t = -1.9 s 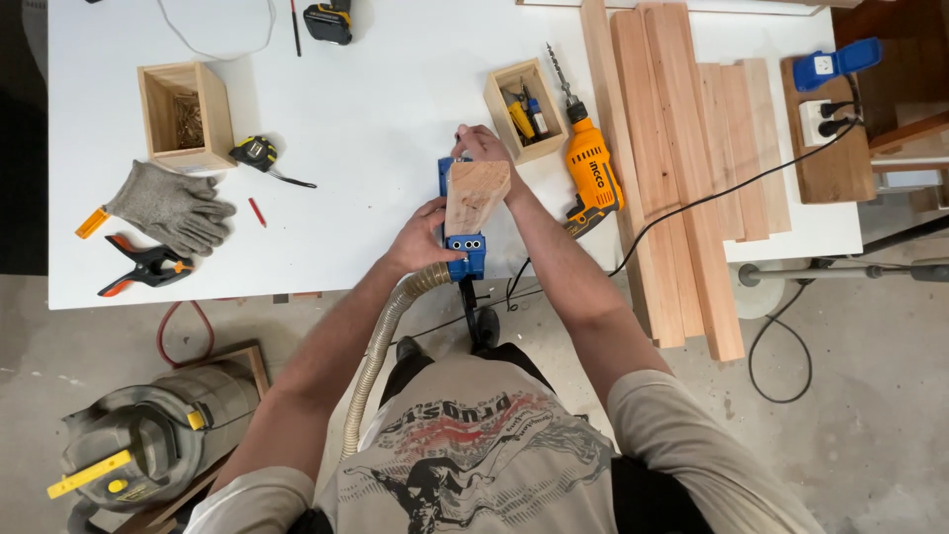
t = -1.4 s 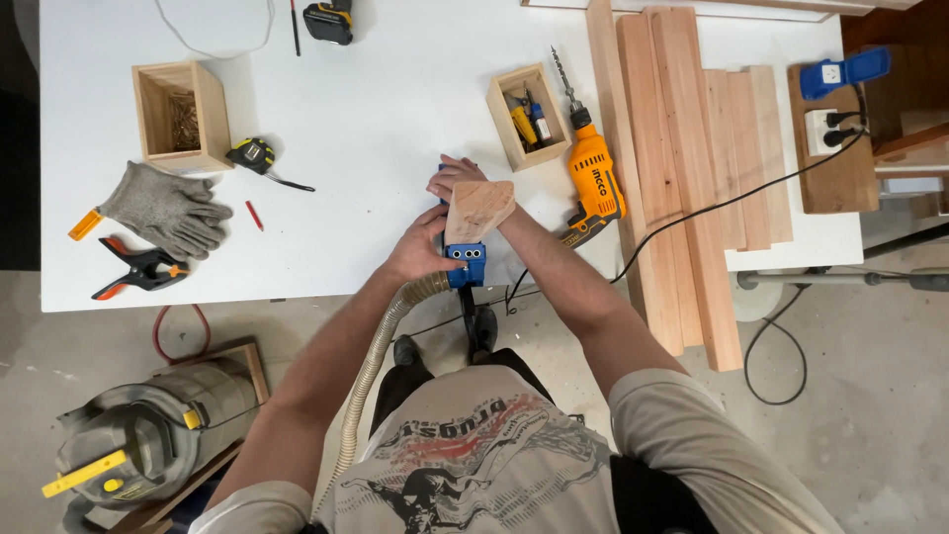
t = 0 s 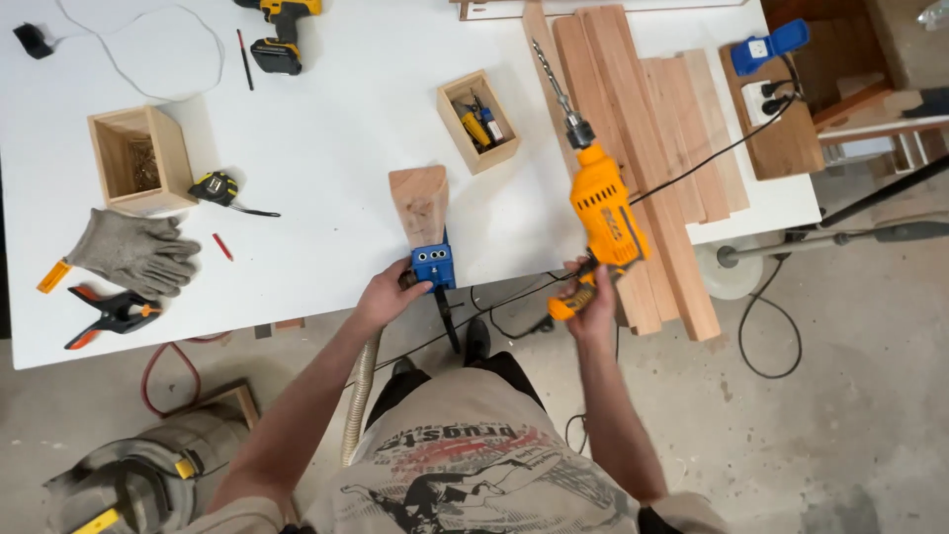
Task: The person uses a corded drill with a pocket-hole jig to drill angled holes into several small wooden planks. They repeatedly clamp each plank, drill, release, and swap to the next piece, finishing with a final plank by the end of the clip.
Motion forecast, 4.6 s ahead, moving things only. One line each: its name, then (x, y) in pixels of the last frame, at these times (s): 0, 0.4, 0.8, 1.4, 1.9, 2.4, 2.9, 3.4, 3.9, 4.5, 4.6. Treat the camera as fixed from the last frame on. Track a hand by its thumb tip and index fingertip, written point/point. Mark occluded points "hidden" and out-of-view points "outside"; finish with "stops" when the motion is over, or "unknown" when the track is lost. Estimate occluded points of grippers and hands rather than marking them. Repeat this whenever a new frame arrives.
orange corded drill: (605, 212) (623, 424) (529, 397) (479, 349) (448, 324) (440, 313) (451, 310) (464, 309) (464, 307) (454, 319) (473, 327)
left hand: (436, 282)/(413, 259) (436, 298)/(412, 228) (439, 296)/(418, 229) (444, 297)/(423, 234) (443, 298)/(421, 234) (444, 298)/(422, 234) (443, 297)/(423, 234) (447, 293)/(429, 237) (447, 294)/(431, 241) (441, 296)/(421, 235) (442, 295)/(421, 235)
right hand: (605, 263)/(583, 260) (626, 503)/(619, 495) (558, 479)/(576, 505) (515, 425)/(534, 446) (489, 388)/(512, 401) (473, 374)/(498, 397) (487, 380)/(510, 396) (489, 377)/(515, 379) (490, 371)/(516, 369) (496, 390)/(515, 388) (509, 409)/(526, 392)

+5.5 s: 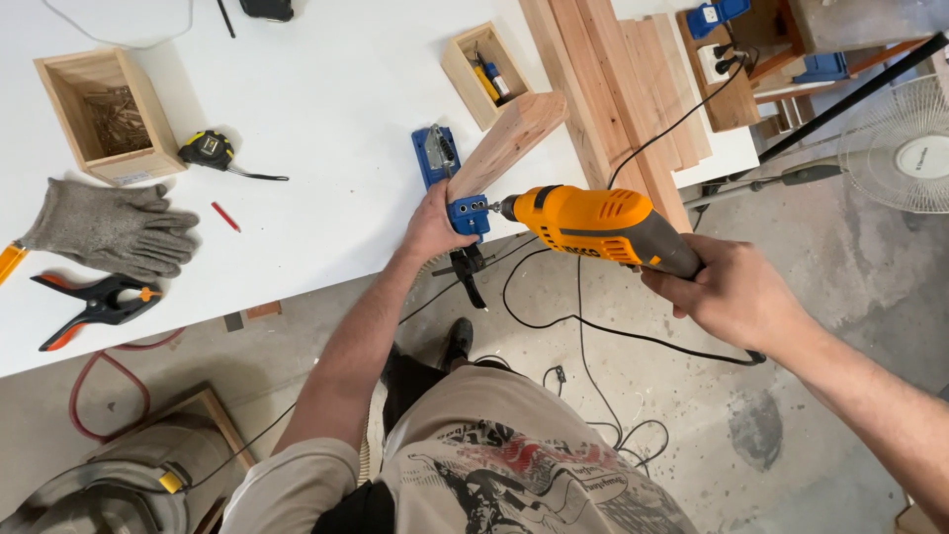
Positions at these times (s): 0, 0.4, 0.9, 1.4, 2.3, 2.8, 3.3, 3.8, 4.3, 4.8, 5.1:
orange corded drill: (596, 225) (579, 225) (567, 230) (559, 236) (547, 226) (546, 221) (620, 235) (665, 217) (567, 131) (555, 107) (553, 107)
left hand: (481, 240)/(451, 182) (480, 243)/(451, 185) (479, 239)/(452, 184) (479, 242)/(456, 190) (481, 243)/(452, 185) (480, 241)/(451, 184) (480, 242)/(451, 182) (482, 246)/(447, 183) (481, 244)/(443, 190) (484, 240)/(435, 195) (483, 195)/(462, 170)
right hand: (649, 279)/(655, 271) (633, 277)/(649, 285) (616, 279)/(632, 284) (609, 290)/(631, 285) (595, 268)/(624, 271) (597, 259)/(625, 260) (695, 287)/(710, 282) (676, 275)/(660, 262) (574, 160)/(560, 157) (552, 137)/(535, 142) (546, 152)/(559, 184)

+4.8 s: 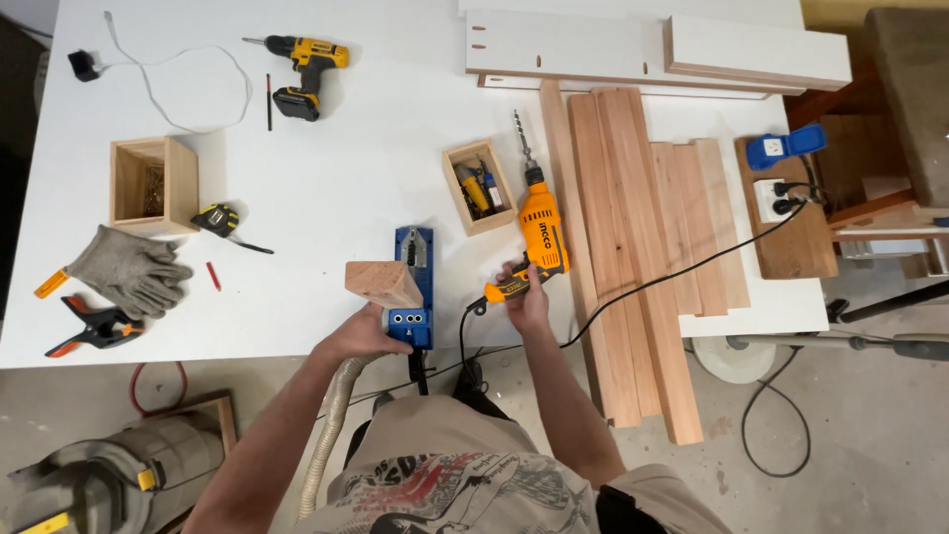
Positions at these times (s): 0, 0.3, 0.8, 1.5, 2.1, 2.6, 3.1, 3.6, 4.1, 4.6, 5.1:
short wooden plank: (384, 283) (382, 286) (389, 283) (246, 216) (289, 288) (294, 238) (284, 233) stops
short wooden plank: (724, 223) (724, 223) (724, 223) (724, 223) (724, 223) (724, 223) (724, 223) (720, 224) (778, 346) (560, 417) (390, 402)
pocket-hole jig clamp lever: (414, 246) (414, 246) (410, 237) (420, 223) stops
left hand: (413, 355)/(392, 295) (411, 314)/(402, 285) (408, 311)/(405, 294) (320, 251)/(308, 234) (317, 325)/(288, 284) (317, 269)/(280, 247) (322, 282)/(308, 272) (517, 375)/(517, 359) (531, 374)/(531, 361) (536, 452)/(544, 411) (367, 472)/(346, 431)
right hand: (529, 260)/(515, 261) (519, 274)/(532, 308) (400, 256)/(408, 239) (372, 317)/(345, 300) (339, 417)/(340, 412) (499, 507)/(494, 504) (685, 385)/(673, 396) (724, 267)/(744, 258) (788, 403)/(798, 388) (622, 475)/(588, 438) (357, 434)/(368, 430)

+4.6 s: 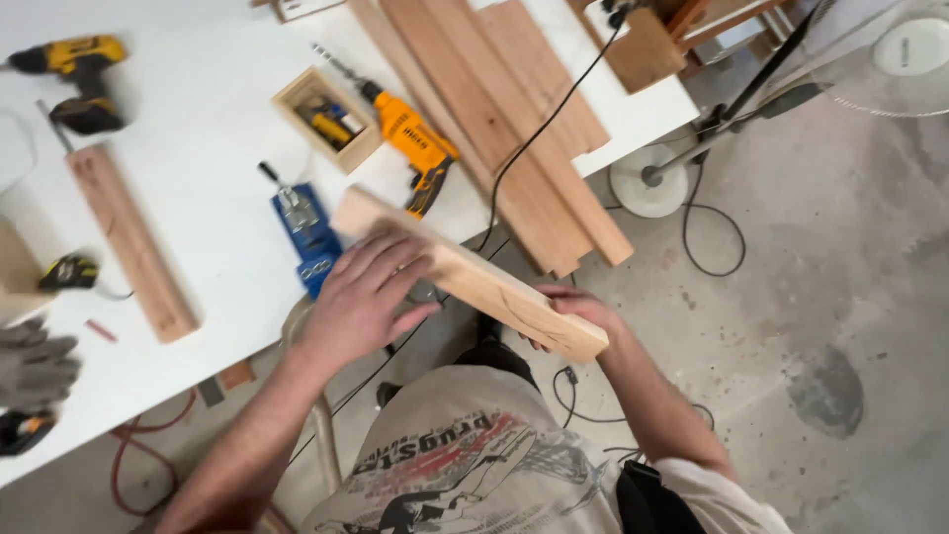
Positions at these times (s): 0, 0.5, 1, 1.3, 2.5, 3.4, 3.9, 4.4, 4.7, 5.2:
short wooden plank: (472, 276) (282, 360) outside (38, 387) (267, 182) (282, 206) (274, 209) stops
left hand: (444, 301)/(431, 260) (309, 406)/(277, 387) (248, 368)/(239, 351) (241, 343)/(214, 329) (297, 242)/(288, 226) (328, 276)/(307, 242) stops
right hand: (553, 301)/(517, 290) (287, 383)/(299, 375) (337, 225)/(341, 236) (312, 250)/(349, 258) (304, 239)/(299, 216) (325, 275)/(321, 238) stops

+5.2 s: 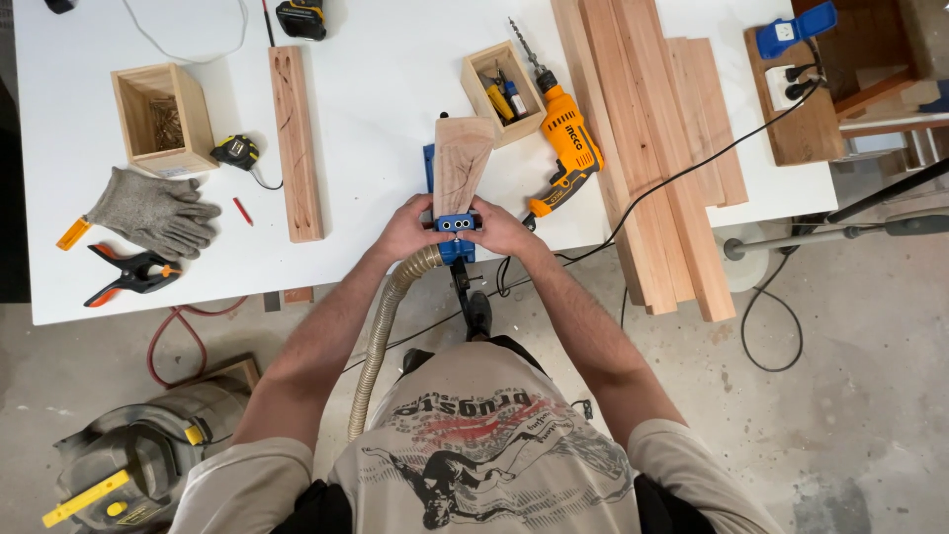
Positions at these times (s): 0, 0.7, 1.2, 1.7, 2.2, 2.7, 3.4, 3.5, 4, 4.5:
orange corded drill: (569, 136) (569, 136) (569, 136) (571, 132) (627, 160) (626, 361) (530, 303) (523, 298) (488, 273) (484, 263)
pocket-hole jig clamp lever: (445, 116) (441, 134) (447, 152) (451, 164) stops
left hand: (455, 238)/(443, 203) (454, 242)/(446, 200) (457, 243)/(445, 203) (465, 269)/(435, 208) stops
right hand: (455, 238)/(460, 198) (435, 123)/(431, 150) (445, 166)/(441, 155) (580, 160)/(558, 166) (624, 210)/(604, 205) (650, 439)/(659, 460) (566, 372)/(588, 389) (562, 364)/(584, 382) (522, 340)/(547, 360) (519, 331)/(536, 352)

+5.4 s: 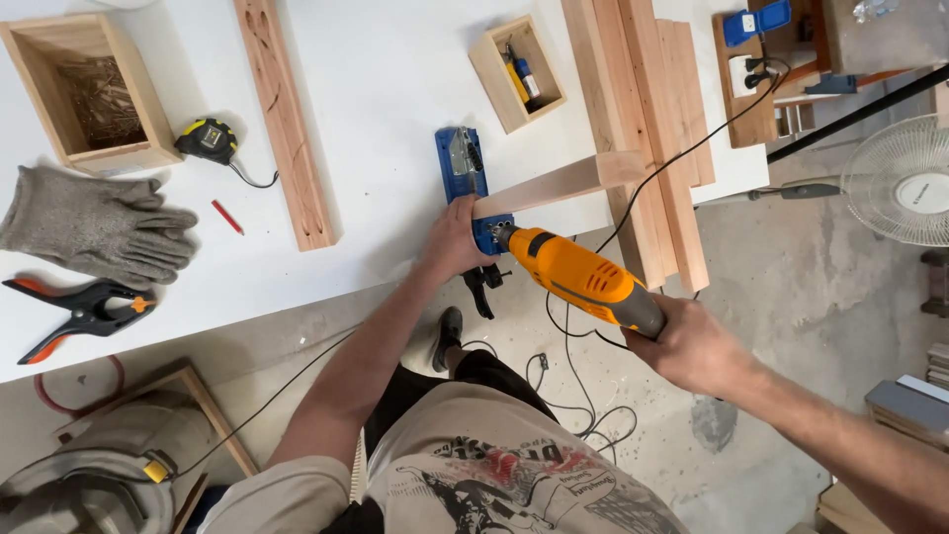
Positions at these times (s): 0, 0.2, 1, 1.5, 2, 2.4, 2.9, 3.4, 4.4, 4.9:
orange corded drill: (581, 279) (578, 274) (599, 291) (668, 319) (650, 305) (617, 286) (599, 276) (587, 270) (754, 331) (615, 168)
right hand: (621, 340)/(644, 351) (620, 334)/(637, 342) (645, 346)/(666, 363) (715, 380)/(724, 379) (693, 360)/(702, 363) (665, 342)/(680, 358) (642, 334)/(668, 343) (629, 324)/(649, 325) (771, 406)/(767, 382) (613, 207)/(598, 197)

